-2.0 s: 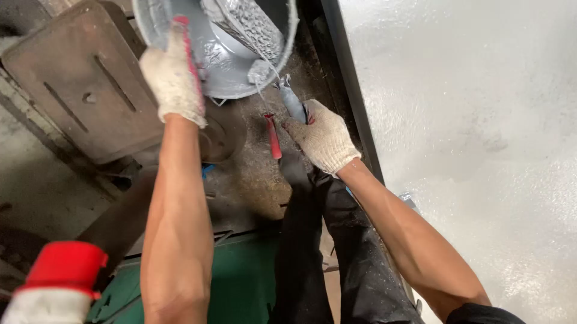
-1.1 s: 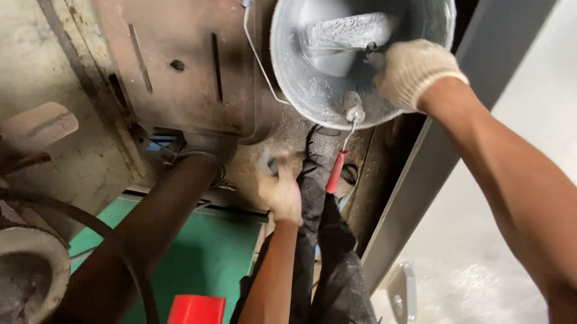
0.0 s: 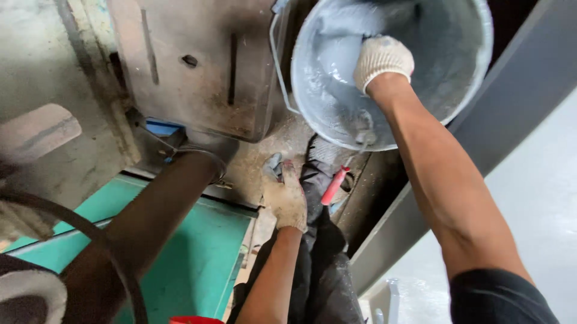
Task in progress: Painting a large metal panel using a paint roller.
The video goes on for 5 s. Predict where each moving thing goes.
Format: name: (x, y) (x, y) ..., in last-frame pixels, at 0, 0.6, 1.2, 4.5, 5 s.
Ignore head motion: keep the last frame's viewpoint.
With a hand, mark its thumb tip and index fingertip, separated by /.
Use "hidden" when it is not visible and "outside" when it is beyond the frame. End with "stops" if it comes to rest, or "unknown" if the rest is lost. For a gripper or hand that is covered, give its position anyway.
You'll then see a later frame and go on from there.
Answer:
large paint roller with grey handle: (353, 22) (351, 68) (353, 96) (491, 308) outside
left hand: (287, 162)/(278, 156) (287, 162)/(292, 169) (301, 187)/(308, 176) (244, 218)/(245, 207) (323, 197)/(325, 181)
right hand: (366, 65)/(367, 60) (370, 102)/(385, 108) (363, 217)/(383, 187) outside outside

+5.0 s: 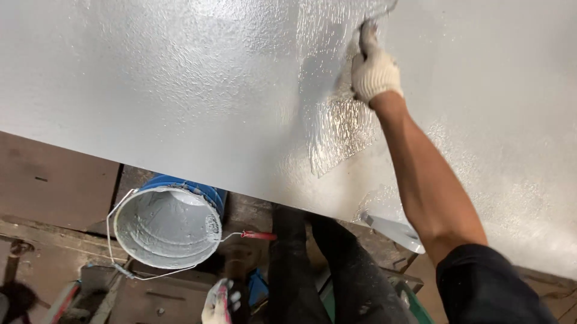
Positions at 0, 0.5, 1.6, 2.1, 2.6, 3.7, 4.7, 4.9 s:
large paint roller with grey handle: (374, 18) (315, 184) (304, 182) (409, 71) (374, 101) (399, 114) (330, 165) (310, 163)
left hand: (221, 296)/(223, 283) (314, 266)/(298, 247) (298, 237)/(283, 233) (383, 120)/(362, 98) (364, 157)/(339, 144) (378, 168)/(355, 153) (286, 180)/(274, 170) (266, 169)/(250, 157)
right hand: (361, 60)/(367, 29) (311, 255)/(311, 227) outside/(417, 323) unknown

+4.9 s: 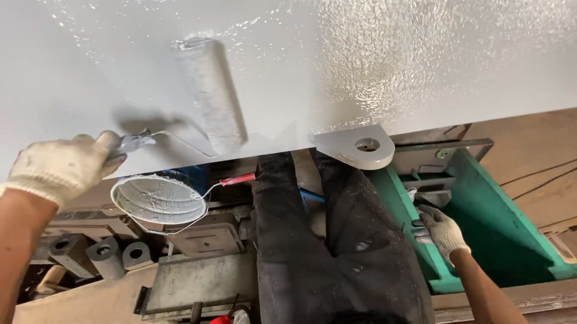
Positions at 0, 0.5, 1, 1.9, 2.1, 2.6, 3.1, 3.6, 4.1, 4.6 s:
large paint roller with grey handle: (200, 110) (323, 95) (217, 88) (342, 75) (399, 71) (347, 73) (141, 134) (272, 131) (218, 152) (285, 139)
left hand: (120, 159)/(101, 152) (237, 96)/(214, 93) (144, 143)/(116, 130) (278, 101)/(259, 93) (344, 83)/(325, 68) (273, 98)/(258, 85) (74, 191)/(55, 189) (221, 177)/(203, 172) (169, 198)/(144, 195) (230, 163)/(213, 156)
right hand: (425, 216)/(422, 211) (404, 236)/(399, 230) (400, 228)/(397, 222) (388, 230)/(386, 222) (388, 229)/(387, 221) (401, 225)/(401, 216) (420, 221)/(418, 213) (436, 200)/(436, 193) (429, 200)/(426, 194) (431, 198)/(431, 195)

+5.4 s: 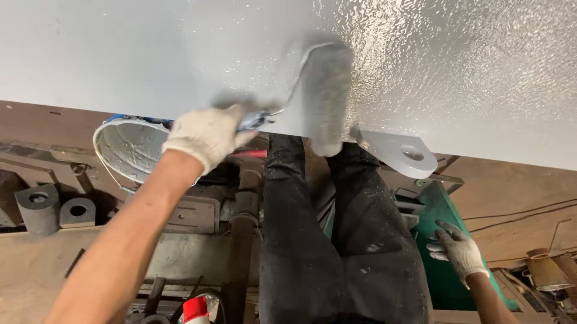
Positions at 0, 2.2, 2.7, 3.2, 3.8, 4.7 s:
large paint roller with grey handle: (314, 99) outside (338, 43) outside outside (398, 56)
left hand: (256, 133)/(237, 126) outside (334, 115)/(317, 128) outside (440, 13)/(391, 30) (354, 109)/(324, 105)

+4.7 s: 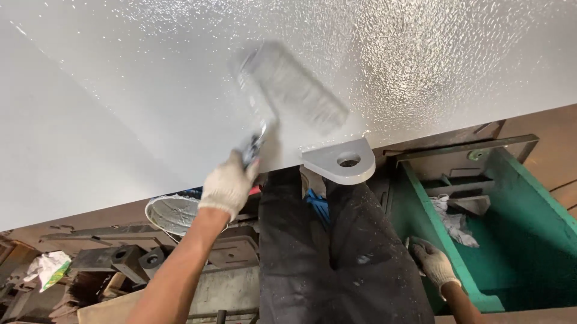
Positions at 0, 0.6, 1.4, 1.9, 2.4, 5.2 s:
large paint roller with grey handle: (284, 99) (307, 77) (373, 83) (253, 68) (347, 9) (175, 177)
left hand: (258, 159)/(240, 162) (243, 121)/(239, 98) (306, 103)/(299, 86) (224, 130)/(208, 140) (350, 105)/(366, 112) unknown
right hand: (416, 246)/(413, 241) (430, 248)/(426, 243) (426, 254)/(423, 250) (407, 244)/(403, 236) (426, 119)/(419, 108) (213, 233)/(201, 207)

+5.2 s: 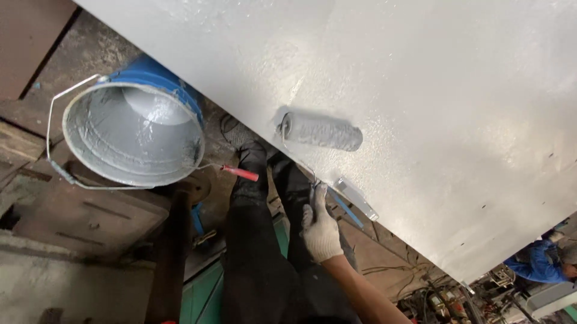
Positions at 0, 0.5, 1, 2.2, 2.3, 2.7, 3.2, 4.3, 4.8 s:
large paint roller with grey handle: (317, 142) (306, 202) (191, 206) (142, 125) (149, 125) (139, 130) (164, 129) (135, 152) (41, 156)
blue metal paint bucket: (135, 128) (135, 128) (135, 128) (135, 128) (135, 128) (135, 128) (135, 128) (152, 140) (14, 135)
right hand: (309, 210)/(327, 184) (347, 262)/(346, 234) (241, 257)/(219, 236) (153, 134)/(157, 124) (163, 136)/(166, 129) (163, 139)/(167, 134) (171, 133)/(177, 135) (165, 193)/(171, 159) (100, 197)/(96, 154)

